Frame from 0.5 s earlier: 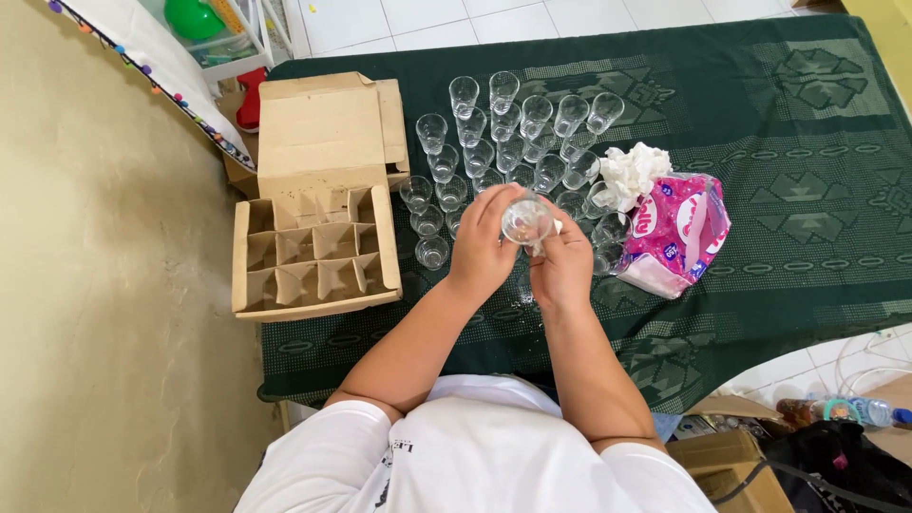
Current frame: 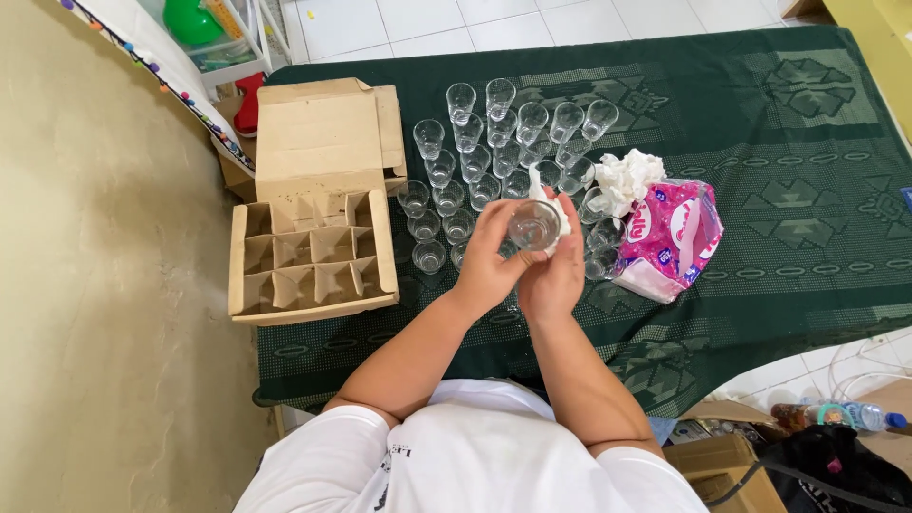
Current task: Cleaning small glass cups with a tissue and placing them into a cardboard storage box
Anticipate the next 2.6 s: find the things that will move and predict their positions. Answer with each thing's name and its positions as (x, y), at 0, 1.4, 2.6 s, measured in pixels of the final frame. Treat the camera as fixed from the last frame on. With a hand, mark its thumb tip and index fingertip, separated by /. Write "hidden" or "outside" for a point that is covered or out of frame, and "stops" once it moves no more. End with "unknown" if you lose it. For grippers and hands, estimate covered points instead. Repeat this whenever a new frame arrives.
small clear glass cup: (532, 227) (541, 236) (566, 267)
left hand: (550, 255)/(529, 205) (538, 240)/(535, 207) (551, 294)/(559, 251)
right hand: (578, 238)/(561, 202) (572, 221)/(573, 232) (558, 288)/(580, 255)

